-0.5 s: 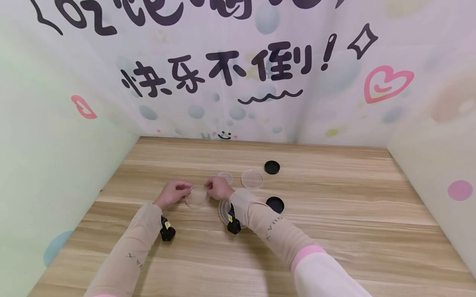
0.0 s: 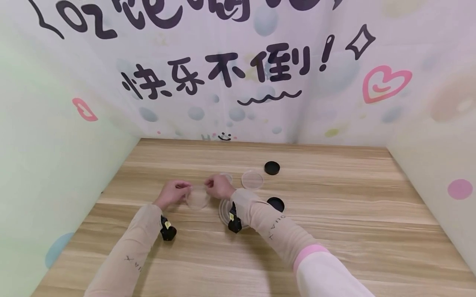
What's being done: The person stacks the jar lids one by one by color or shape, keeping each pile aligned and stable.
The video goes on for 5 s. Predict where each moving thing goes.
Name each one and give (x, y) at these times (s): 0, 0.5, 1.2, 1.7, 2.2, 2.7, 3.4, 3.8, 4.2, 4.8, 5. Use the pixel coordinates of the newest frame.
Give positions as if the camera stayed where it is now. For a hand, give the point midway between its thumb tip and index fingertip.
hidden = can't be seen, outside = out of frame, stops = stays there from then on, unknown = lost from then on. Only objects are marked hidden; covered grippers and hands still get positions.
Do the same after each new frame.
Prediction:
larger clear plastic lid: (197, 197) (201, 192) (218, 187) (233, 193) (238, 200) (240, 205) (239, 207) stops
left hand: (191, 187) (195, 182) (212, 177) (224, 185) (231, 191) (233, 196) (233, 198) (233, 198) (233, 198) (233, 196) (235, 194)
right hand: (205, 187) (209, 181) (226, 176) (239, 184) (245, 191) (247, 196) (247, 198) (247, 198) (247, 199) (250, 198) (253, 195)

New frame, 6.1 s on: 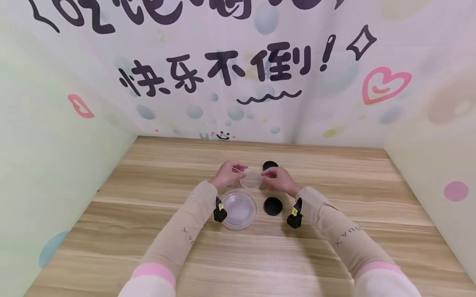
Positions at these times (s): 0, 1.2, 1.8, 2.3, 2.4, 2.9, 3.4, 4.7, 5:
medium clear plastic lid: (251, 179) (254, 179) (254, 180) (254, 179) (254, 180) (254, 177) (249, 178) (238, 203) (238, 205)
left hand: (245, 171) (247, 176) (246, 179) (245, 179) (245, 178) (244, 172) (242, 172) (232, 193) (231, 196)
right hand: (262, 178) (263, 179) (264, 180) (263, 178) (263, 177) (262, 173) (258, 174) (245, 194) (244, 196)

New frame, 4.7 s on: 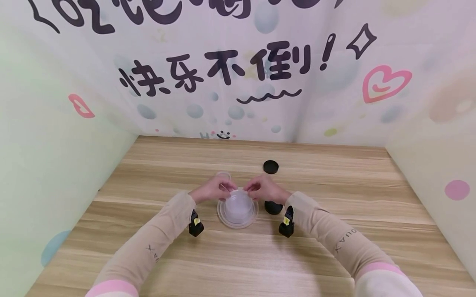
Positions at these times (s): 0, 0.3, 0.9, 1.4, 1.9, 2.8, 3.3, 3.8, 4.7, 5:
small clear plastic lid: (223, 175) (223, 175) (223, 175) (223, 175) (223, 175) (223, 175) (223, 177) (225, 177) (235, 178) (235, 178)
left hand: (233, 192) (232, 195) (232, 195) (232, 195) (231, 193) (221, 174) (216, 175) (218, 177) (227, 179) (227, 179)
right hand: (245, 193) (244, 195) (244, 195) (244, 195) (245, 193) (236, 176) (231, 175) (232, 176) (242, 178) (241, 176)

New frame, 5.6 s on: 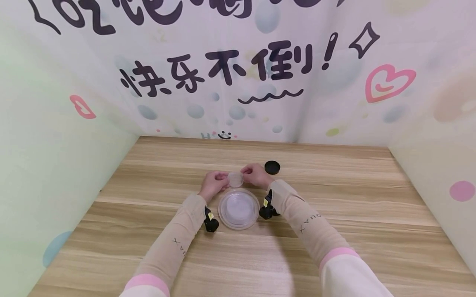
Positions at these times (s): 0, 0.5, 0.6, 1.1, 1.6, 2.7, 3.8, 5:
small clear plastic lid: (235, 179) (238, 177) (239, 177) (240, 177) (243, 182) (241, 200) (239, 204) (240, 205)
left hand: (229, 178) (231, 175) (232, 175) (233, 175) (235, 178) (235, 193) (234, 197) (236, 192)
right hand: (241, 175) (244, 171) (244, 171) (245, 170) (247, 174) (245, 192) (243, 196) (246, 193)

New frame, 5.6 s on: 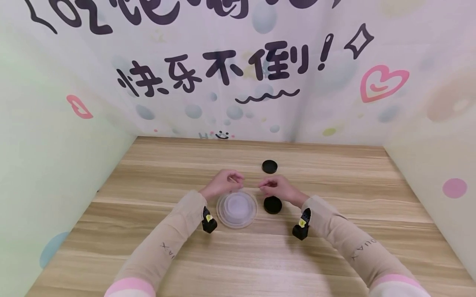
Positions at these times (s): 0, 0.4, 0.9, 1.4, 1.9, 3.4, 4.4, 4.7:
left hand: (243, 182) (247, 173) (259, 166) (260, 165) (262, 168) (262, 176) (261, 171) (263, 170)
right hand: (260, 187) (269, 184) (274, 176) (278, 169) (277, 169) stops

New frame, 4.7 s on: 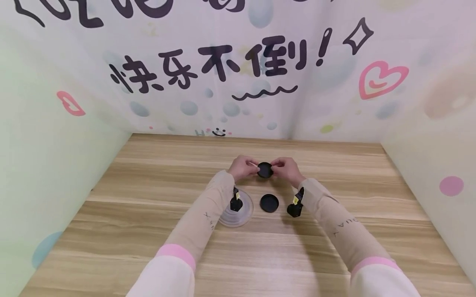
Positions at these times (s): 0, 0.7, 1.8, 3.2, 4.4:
small black lid: (265, 170) (268, 182) (269, 199) (269, 202) hidden
left hand: (260, 168) (261, 177) (263, 193) (264, 195) unknown
right hand: (271, 167) (273, 177) (274, 193) (274, 195) unknown

